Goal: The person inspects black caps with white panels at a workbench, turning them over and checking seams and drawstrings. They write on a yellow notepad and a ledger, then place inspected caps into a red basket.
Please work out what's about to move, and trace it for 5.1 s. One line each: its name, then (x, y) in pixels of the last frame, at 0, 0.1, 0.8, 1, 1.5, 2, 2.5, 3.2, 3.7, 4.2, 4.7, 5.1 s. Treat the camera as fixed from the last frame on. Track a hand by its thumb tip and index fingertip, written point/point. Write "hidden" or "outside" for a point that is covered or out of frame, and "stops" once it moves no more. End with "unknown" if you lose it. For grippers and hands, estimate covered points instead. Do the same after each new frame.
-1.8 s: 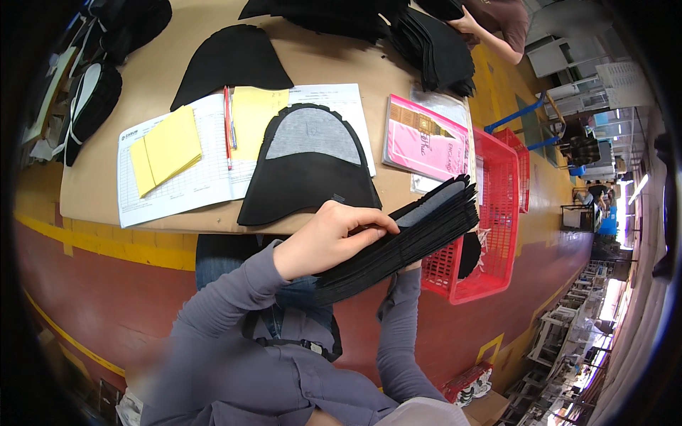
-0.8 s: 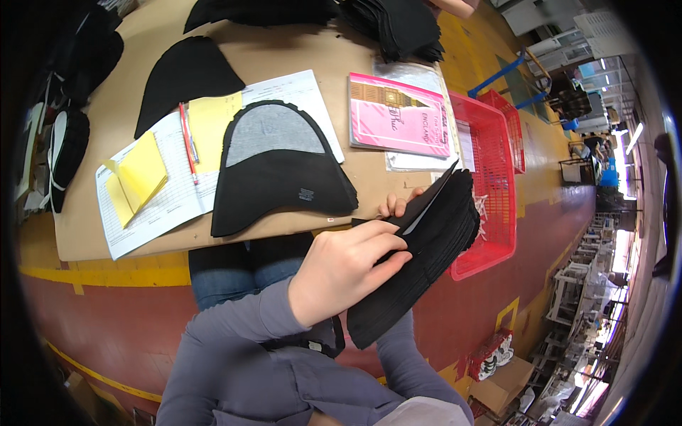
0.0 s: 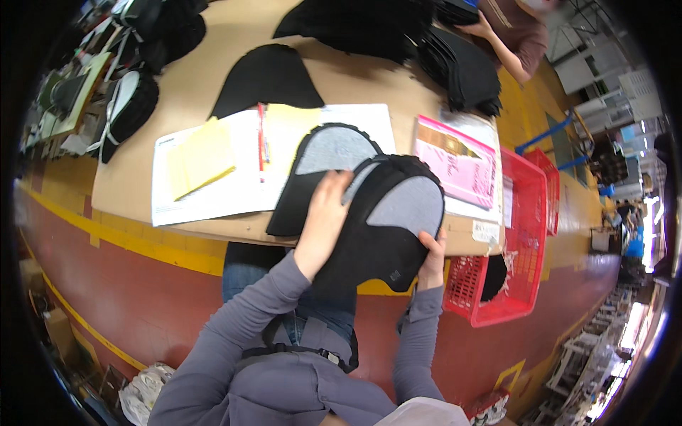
stack of black fabric pieces with grey panels: (384, 229) (387, 226) (439, 228) (435, 215) (413, 222) (523, 269) (384, 214) (374, 230) (375, 207) (366, 195) (367, 189) (364, 195)
stack of black fabric pieces with grey panels: (314, 176) (314, 176) (314, 176) (335, 181) (325, 182) (369, 205) hidden hidden hidden hidden hidden hidden
left hand: (350, 204)/(349, 180) (352, 218)/(359, 202) (385, 260)/(387, 211) (326, 186)/(300, 160) (325, 196)/(316, 162) (403, 248)/(410, 214) (298, 200)/(301, 212) (363, 211)/(354, 195) (324, 233)/(327, 144) (324, 217)/(339, 149) (320, 223)/(335, 135) (320, 230)/(334, 167)
right hand: (419, 235)/(423, 212) (419, 230)/(421, 204) (470, 251)/(474, 221) (469, 244)/(478, 220) (446, 245)/(455, 224) (534, 320)/(531, 287) (416, 246)/(432, 234) (402, 261)/(408, 243) (396, 241)/(408, 208) (379, 237)/(415, 191) (377, 239)/(405, 189) (377, 244)/(400, 197)

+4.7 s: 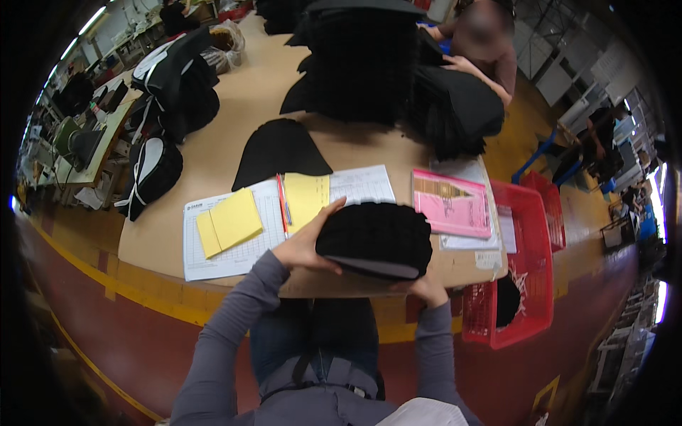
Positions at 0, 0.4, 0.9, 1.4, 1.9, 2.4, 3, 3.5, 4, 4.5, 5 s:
stack of black fabric pieces with grey panels: (375, 243) (373, 249) (356, 305) (351, 241) (356, 260) stops
white tying strip: hidden hidden hidden (468, 266) (450, 267) (273, 255) (350, 270) (351, 253) (357, 260) (362, 252) (331, 264)
left hand: (339, 276)/(344, 201) (340, 282)/(345, 228) (289, 308)/(322, 279) (304, 264)/(323, 257) (320, 243)/(312, 221) (220, 259)/(222, 247) (372, 274)/(382, 258) (367, 254)/(368, 263) (348, 263)/(355, 263) (348, 257)/(350, 256) (322, 265)/(324, 260)
right hand: (390, 287)/(408, 240) (390, 290)/(406, 247) (461, 212)/(438, 222) (550, 251)/(534, 270) (564, 249)/(532, 269) (506, 261)/(487, 291) (454, 230)/(415, 247) (365, 274)/(385, 239) (376, 256)/(367, 258) (367, 255)/(361, 255) (338, 235)/(333, 251)

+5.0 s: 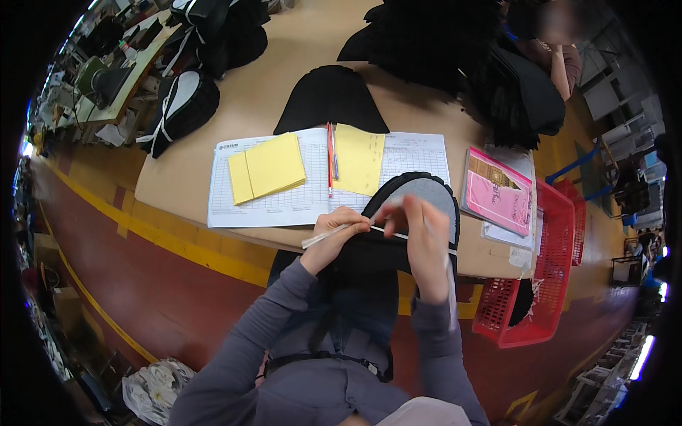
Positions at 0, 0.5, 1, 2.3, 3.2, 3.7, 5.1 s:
white tying strip: (378, 229) (376, 223) (366, 232) (357, 216) (359, 221) stops
blue ballpoint pen: (336, 162) (336, 162) (336, 162) (336, 162) (336, 162) (336, 162) (451, 217)
left hand: (365, 227)/(367, 222) (367, 229)/(368, 224) (345, 218)/(349, 219) (358, 220)/(362, 217) (356, 222)/(363, 225) (342, 209)/(347, 215) (406, 251)/(411, 228)
right hand: (399, 201)/(387, 217) (382, 223)/(378, 213) (384, 235)/(384, 251) (371, 209)/(370, 196) (366, 224)/(369, 219) (372, 241)/(372, 234) (446, 187)/(430, 190)

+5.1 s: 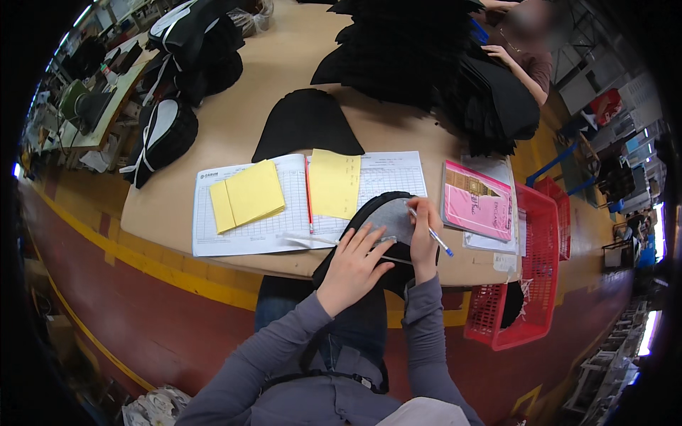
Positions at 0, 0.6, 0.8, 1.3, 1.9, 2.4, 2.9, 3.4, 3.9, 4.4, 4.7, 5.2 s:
stack of black fabric pieces with grey panels: (384, 243) (384, 243) (384, 243) (384, 243) (389, 246) (391, 271) (168, 89) (169, 117) stops
white tying strip: (346, 245) (346, 245) (346, 245) (346, 245) (360, 250) (379, 269) (129, 128) (153, 128) (148, 133) stops
blue ballpoint pen: (432, 232) (425, 234) (429, 237) (445, 228) (467, 245) (464, 266) (459, 292) (380, 261) (388, 215) (431, 211) (404, 195) (402, 199)
yellow note sheet with handwriting: (335, 183) (335, 183) (335, 183) (335, 183) (335, 183) (335, 183) (335, 183) (335, 183) (348, 186) (354, 213) stops
right hand: (424, 204)/(409, 207) (421, 203)/(410, 213) (424, 204)/(414, 213) (436, 201)/(424, 212) (459, 225)/(446, 225) (473, 281)/(460, 270) (454, 261)/(441, 253) (368, 237)/(377, 223) (380, 206)/(384, 187) (407, 181)/(405, 177) (372, 188)/(383, 198) (375, 192)/(384, 201)

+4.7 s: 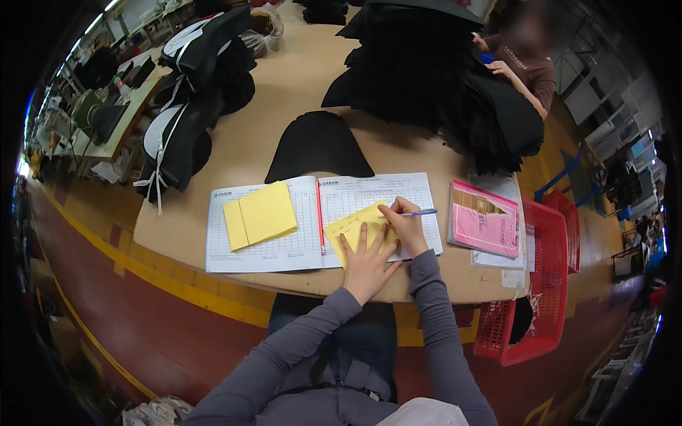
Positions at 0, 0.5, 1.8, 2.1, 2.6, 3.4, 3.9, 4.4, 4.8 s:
yellow note sheet with handwriting: (360, 231) (361, 232) (361, 232) (361, 232) (367, 252) stops
right hand: (380, 208)/(391, 217) (384, 211)/(393, 220) (396, 213)/(403, 221) (398, 204)/(406, 214) (388, 187)/(401, 200) (389, 199)/(401, 209) stops

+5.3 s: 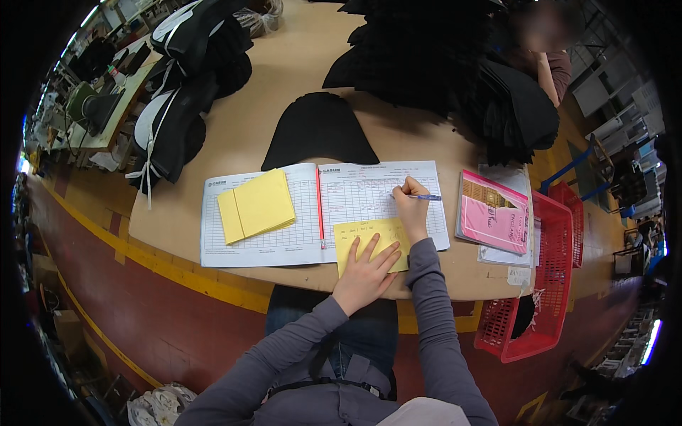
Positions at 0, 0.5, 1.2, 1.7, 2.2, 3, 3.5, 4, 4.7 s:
blue ballpoint pen: (419, 197) (439, 194) (430, 191) (425, 192) (423, 193) (419, 196) (448, 207) (413, 210) (435, 234)
yellow note sheet with handwriting: (372, 247) (372, 247) (372, 247) (372, 247) (372, 247) (372, 247) (382, 232) (389, 207) (401, 220)
right hand: (397, 189)/(408, 197) (412, 177)/(426, 189) (403, 172)/(416, 185) (399, 180)/(411, 193) unknown

